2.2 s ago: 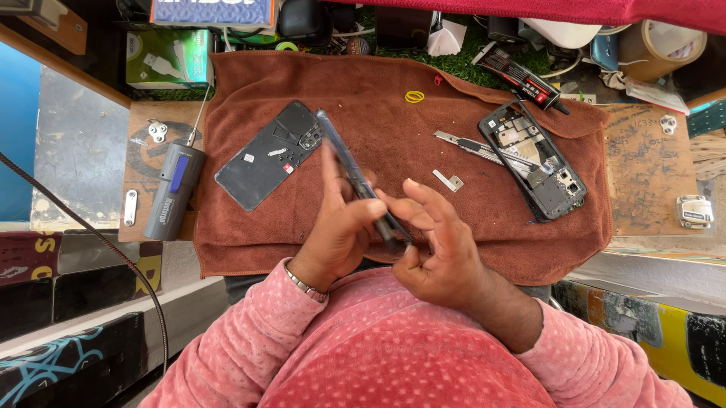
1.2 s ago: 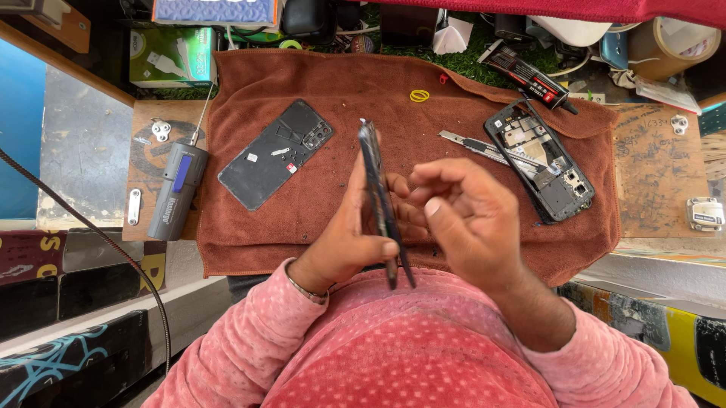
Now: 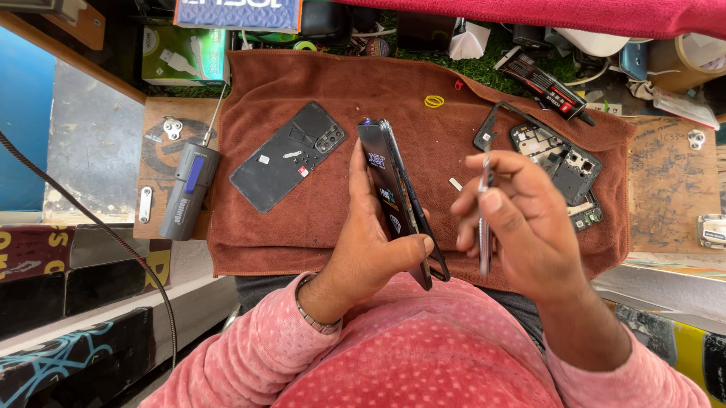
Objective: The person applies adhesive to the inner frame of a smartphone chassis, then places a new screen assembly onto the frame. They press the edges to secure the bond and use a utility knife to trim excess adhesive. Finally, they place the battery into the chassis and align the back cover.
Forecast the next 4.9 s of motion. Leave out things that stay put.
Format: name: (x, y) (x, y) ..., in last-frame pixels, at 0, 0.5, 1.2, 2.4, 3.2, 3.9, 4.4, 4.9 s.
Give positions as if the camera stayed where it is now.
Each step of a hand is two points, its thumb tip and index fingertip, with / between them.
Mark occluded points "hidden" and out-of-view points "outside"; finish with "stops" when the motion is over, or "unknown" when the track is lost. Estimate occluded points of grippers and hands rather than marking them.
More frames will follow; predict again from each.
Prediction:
smartphone chassis with new screen: (399, 198) (387, 191) (377, 187) (357, 189) (344, 186) (364, 190) (377, 192) (372, 190)
silver utility knife: (485, 215) (550, 279) (462, 278) (460, 286) (421, 283) (467, 246) (434, 193) (422, 167)
left hand: (425, 246)/(360, 140) (432, 229)/(340, 140) (437, 217)/(323, 146) (422, 219)/(309, 157) (414, 217)/(298, 158) (421, 222)/(312, 153) (428, 227)/(330, 145) (425, 224)/(326, 146)
right hand: (496, 196)/(488, 162) (501, 260)/(484, 228) (428, 230)/(447, 219) (427, 250)/(468, 246) (394, 247)/(420, 243) (443, 204)/(467, 201) (448, 179)/(443, 157) (429, 216)/(431, 198)

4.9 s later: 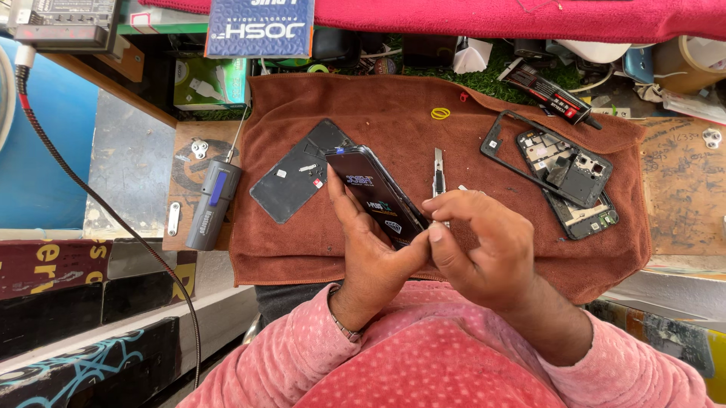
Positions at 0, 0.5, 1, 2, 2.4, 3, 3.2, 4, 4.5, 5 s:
smartphone chassis with new screen: (379, 199) (373, 200) (374, 214) (332, 213) (330, 214) (336, 213) (345, 212) (378, 235) (402, 224) (402, 220)
left hand: (430, 231)/(335, 160) (422, 222)/(330, 159) (364, 226)/(360, 207) (333, 221)/(326, 205) (331, 221)/(323, 210) (328, 220)/(320, 208) (330, 220)/(321, 208) (369, 240)/(379, 208) (399, 232)/(403, 208) (386, 227)/(381, 200)
right hand: (432, 223)/(434, 206) (430, 233)/(428, 211) (419, 216)/(404, 202) (348, 216)/(347, 200) (336, 216)/(338, 207) (357, 214)/(354, 198) (383, 209)/(384, 192) (401, 233)/(398, 211) (419, 229)/(422, 204) (419, 228)/(431, 207)

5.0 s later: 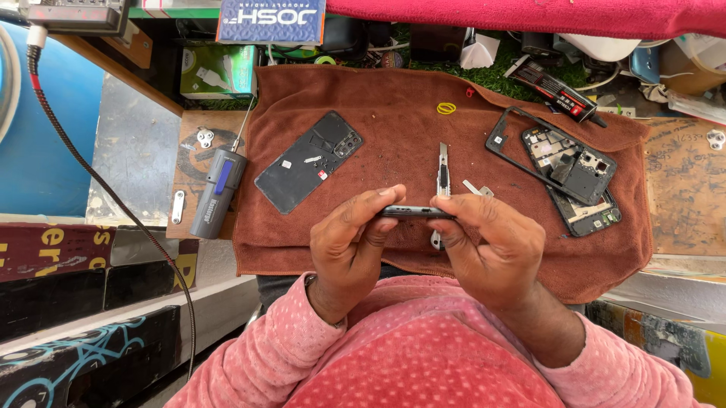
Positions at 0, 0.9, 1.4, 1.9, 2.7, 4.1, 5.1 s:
smartphone chassis with new screen: (413, 212) (385, 212) (381, 223) (398, 232) (403, 201) (408, 205) (416, 188)
left hand: (397, 219)/(392, 191) (387, 215)/(362, 188) (383, 232)/(380, 199) (378, 234)/(379, 217) (365, 203)/(339, 160) (432, 246)/(378, 158) (290, 162)/(283, 154)
right hand: (429, 220)/(441, 200) (405, 210)/(407, 189) (401, 223)/(397, 203) (431, 239)/(447, 216) (460, 225)/(457, 207) (447, 200)/(449, 177) (400, 212)/(383, 195)

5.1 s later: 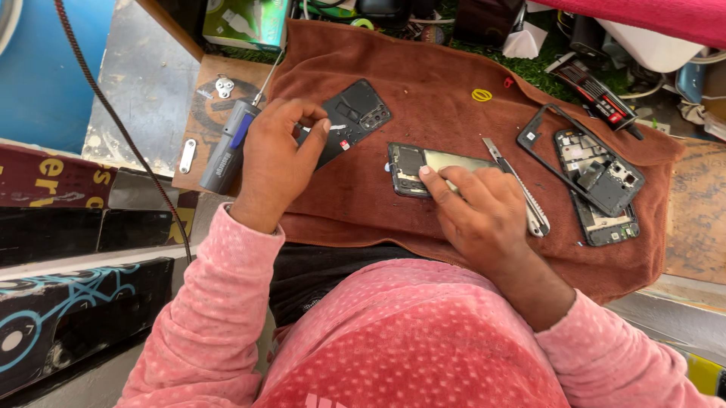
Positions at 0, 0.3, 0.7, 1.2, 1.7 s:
smartphone chassis with new screen: (445, 173) (431, 186) (427, 192) stops
left hand: (327, 124)/(320, 115) (335, 140)/(329, 138) (339, 135)/(329, 136) (344, 133)/(336, 136) (355, 123)/(343, 131)
right hand: (436, 195)/(423, 175) (394, 225)/(399, 191) (507, 175)/(516, 157) (694, 108)/(699, 99) outside

